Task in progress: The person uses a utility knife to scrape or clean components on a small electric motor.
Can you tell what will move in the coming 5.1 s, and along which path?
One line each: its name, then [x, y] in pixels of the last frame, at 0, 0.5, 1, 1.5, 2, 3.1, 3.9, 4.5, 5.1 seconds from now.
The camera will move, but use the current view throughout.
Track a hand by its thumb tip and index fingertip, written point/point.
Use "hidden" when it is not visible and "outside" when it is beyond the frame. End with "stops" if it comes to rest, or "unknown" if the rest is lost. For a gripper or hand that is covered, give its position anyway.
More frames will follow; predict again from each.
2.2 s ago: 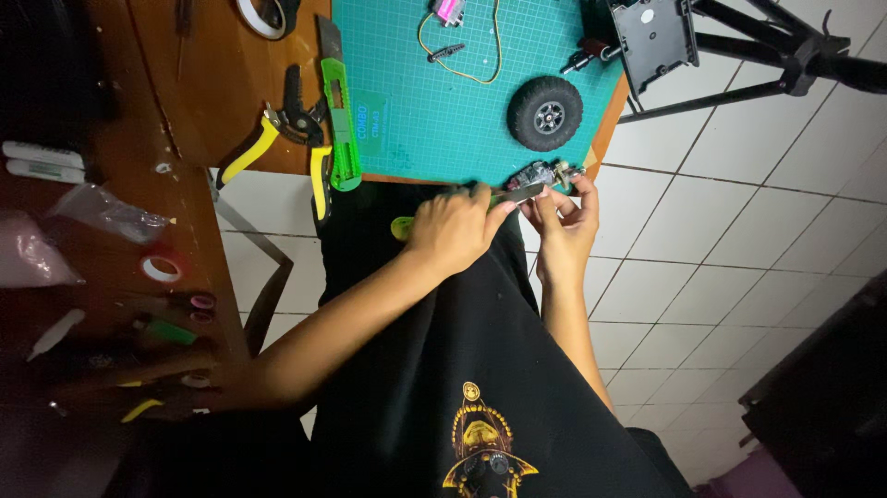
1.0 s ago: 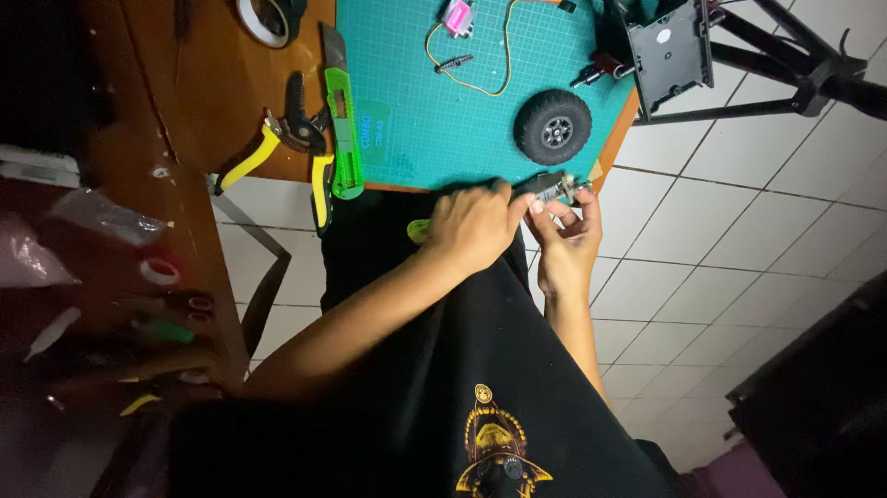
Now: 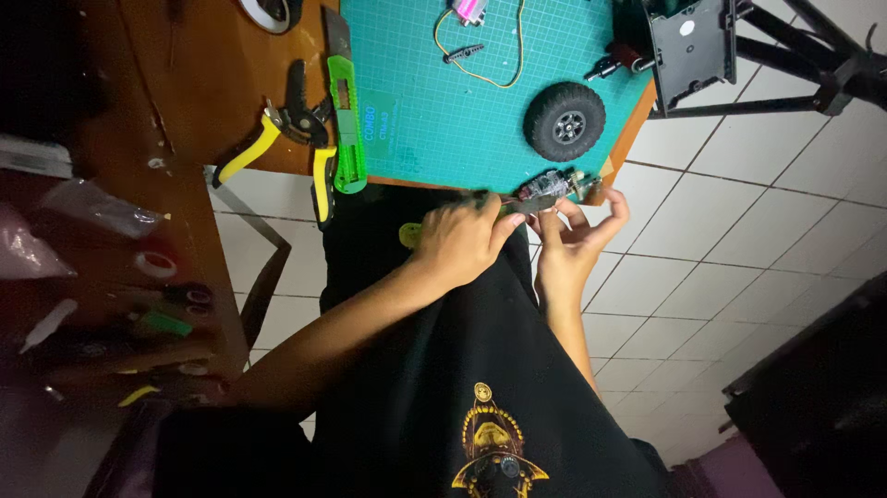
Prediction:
lime-green utility knife: [485, 216] [485, 215] [488, 213] [484, 214] [482, 216] [452, 213] [481, 213] [483, 221] [483, 210]
left hand: [520, 216]/[494, 206] [519, 210]/[492, 213] [522, 211]/[494, 204] [522, 209]/[494, 217] [520, 211]/[492, 216] [482, 206]/[460, 215] [501, 216]/[485, 208] [485, 221]/[489, 210] [522, 210]/[494, 195]
right hand: [545, 208]/[602, 185] [538, 205]/[566, 180] [535, 205]/[561, 185] [537, 206]/[562, 187] [536, 206]/[560, 192] [538, 201]/[564, 185] stops

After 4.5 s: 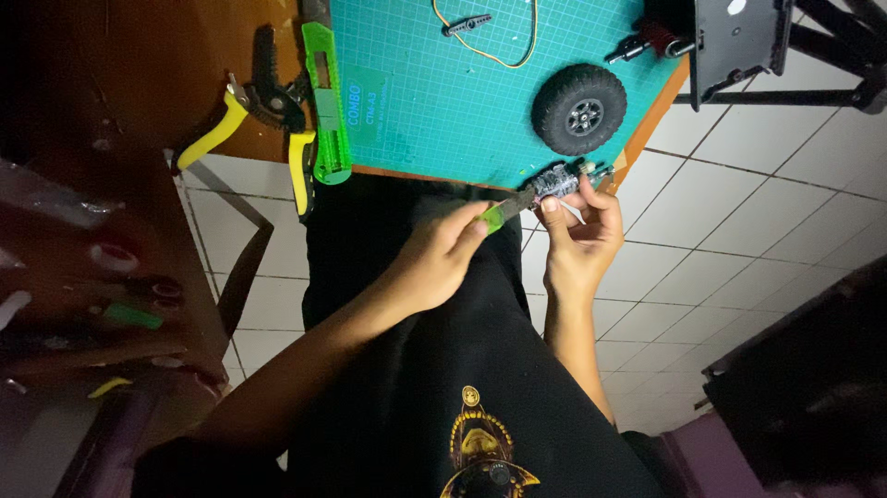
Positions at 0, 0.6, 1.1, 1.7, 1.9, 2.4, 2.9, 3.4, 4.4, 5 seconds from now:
lime-green utility knife: [485, 223] [486, 211] [484, 210] [483, 203] [488, 204] [482, 208] [484, 209] [488, 209] [485, 211] [485, 204]
left hand: [488, 224]/[492, 210] [528, 214]/[498, 194] [533, 212]/[500, 198] [537, 207]/[503, 203] [541, 208]/[508, 200] [531, 208]/[501, 200] [533, 208]/[502, 200] [541, 208]/[505, 203] stops

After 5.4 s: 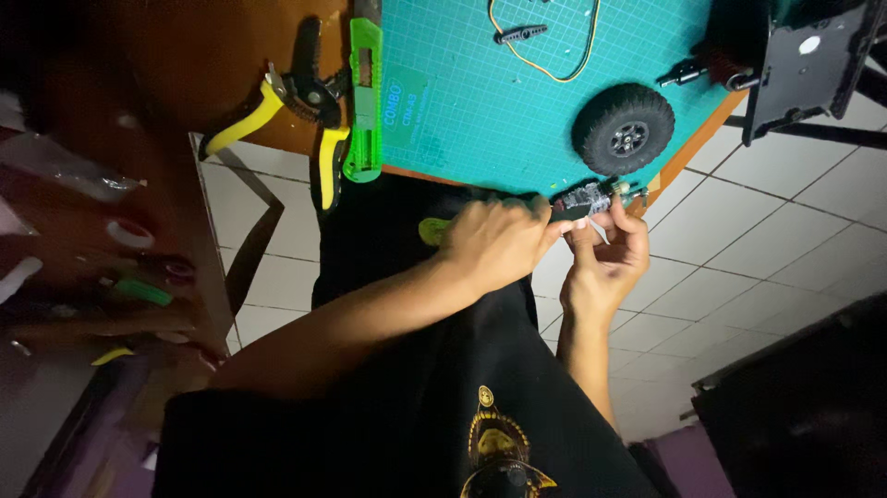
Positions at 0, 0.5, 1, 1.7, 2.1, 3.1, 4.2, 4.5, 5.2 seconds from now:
small electric motor with gearbox and red wire: [582, 199] [584, 200] [581, 199] [584, 207] [589, 237] [582, 300] [581, 262] [581, 244] [581, 232]
lime-green utility knife: [511, 220] [507, 221] [507, 221] [501, 239] [498, 252] [573, 312] [528, 254] [525, 246] [538, 241]
left hand: [568, 229]/[531, 222] [561, 231]/[525, 223] [564, 227]/[526, 222] [562, 242]/[523, 235] [533, 262]/[511, 238] [598, 332]/[592, 306] [552, 265]/[536, 244] [561, 258]/[535, 228] [581, 249]/[538, 247]
right hand: [578, 222]/[609, 206] [577, 222]/[607, 208] [574, 222]/[604, 206] [575, 229]/[605, 207] [556, 254]/[615, 231] [612, 329]/[588, 270] [567, 265]/[590, 254] [565, 248]/[592, 234] [569, 245]/[595, 222]

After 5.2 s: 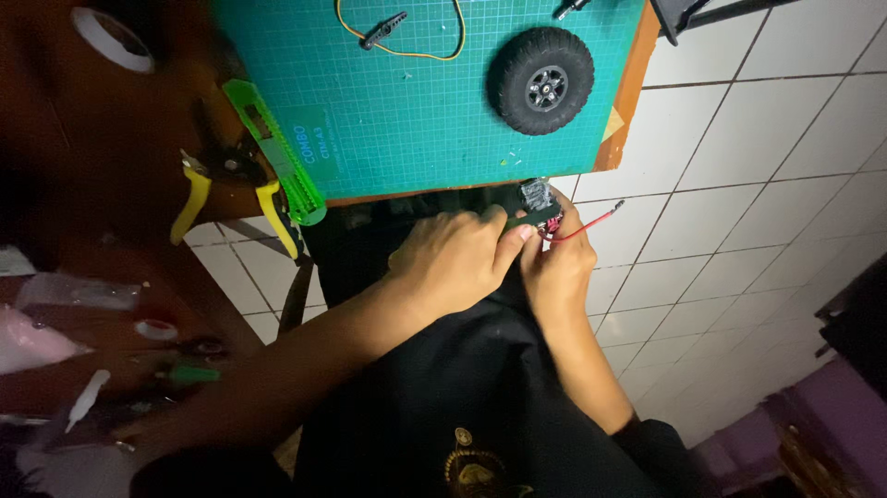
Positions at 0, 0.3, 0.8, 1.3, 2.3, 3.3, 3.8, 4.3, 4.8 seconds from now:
small electric motor with gearbox and red wire: [541, 205] [541, 204] [543, 202] [548, 199] [553, 197] [558, 196] [557, 197] [558, 195] [562, 192]
lime-green utility knife: [485, 235] [484, 232] [490, 225] [493, 222] [505, 206] [501, 214] [508, 215] stops
left hand: [527, 230]/[493, 239] [530, 225]/[492, 243] [537, 221]/[503, 238] [543, 219]/[505, 234] [567, 202]/[521, 221] [548, 212]/[509, 226] [553, 211]/[516, 225] [554, 212]/[516, 228] [560, 213]/[519, 228]
right hand: [535, 223]/[549, 191] [534, 222]/[553, 196] [535, 220]/[563, 198] [541, 216]/[564, 201] [540, 217]/[569, 198] [547, 213]/[574, 195] [552, 213]/[579, 188] [550, 212]/[577, 187] [557, 203]/[579, 177]

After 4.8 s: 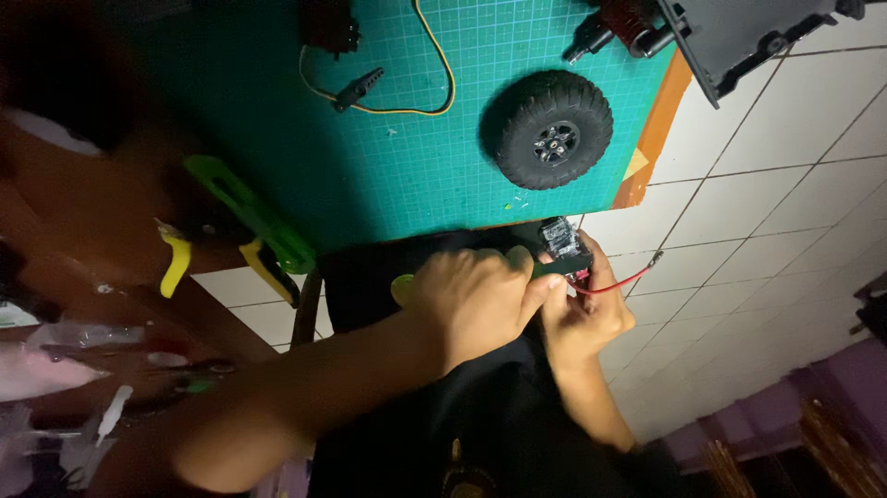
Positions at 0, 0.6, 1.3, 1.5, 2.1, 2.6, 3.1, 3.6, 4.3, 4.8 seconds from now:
small electric motor with gearbox and red wire: [564, 246] [567, 244] [566, 245] [575, 252] [570, 245] [571, 242] [568, 242] [571, 247] [545, 244] [547, 242]
lime-green utility knife: [502, 274] [506, 278] [510, 268] [499, 266] [512, 283] [516, 278] [515, 274] [519, 278] [499, 286] [502, 283]
left hand: [554, 280]/[513, 284] [564, 281]/[521, 286] [554, 271]/[515, 279] [536, 269]/[501, 281] [558, 283]/[519, 289] [566, 278]/[523, 279] [573, 281]/[528, 279] [573, 285]/[526, 282] [552, 283]/[504, 293] [558, 279]/[512, 290]

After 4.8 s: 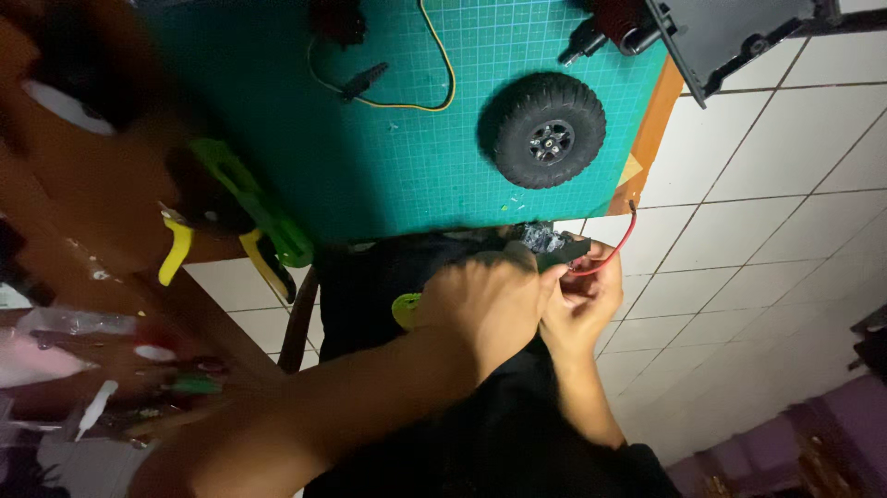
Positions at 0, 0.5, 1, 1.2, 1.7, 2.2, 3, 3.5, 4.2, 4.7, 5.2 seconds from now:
small electric motor with gearbox and red wire: [546, 242] [542, 245] [598, 259] [616, 256] [613, 278] [587, 339] [548, 376] [516, 320] [492, 239] [515, 206] [514, 224]
lime-green utility knife: [502, 275] [501, 278] [546, 287] [563, 283] [558, 305] [516, 380] [472, 439] [451, 335] [415, 260] [441, 263] [458, 258]
left hand: [557, 272]/[511, 283] [549, 277]/[506, 280] [586, 294]/[543, 290] [603, 296]/[559, 290] [595, 332]/[559, 311] [534, 392]/[514, 377] [508, 449]/[502, 418] [491, 360]/[494, 325] [453, 289]/[454, 252] [454, 284]/[448, 257] [479, 280]/[457, 253]
right hand: [558, 260]/[586, 242] [547, 264]/[573, 241] [594, 274]/[633, 259] [610, 276]/[650, 264] [595, 298]/[644, 290] [567, 346]/[611, 345] [540, 390]/[569, 367] [513, 327]/[541, 278] [520, 240]/[524, 195] [527, 231]/[552, 175] [522, 244]/[527, 201]

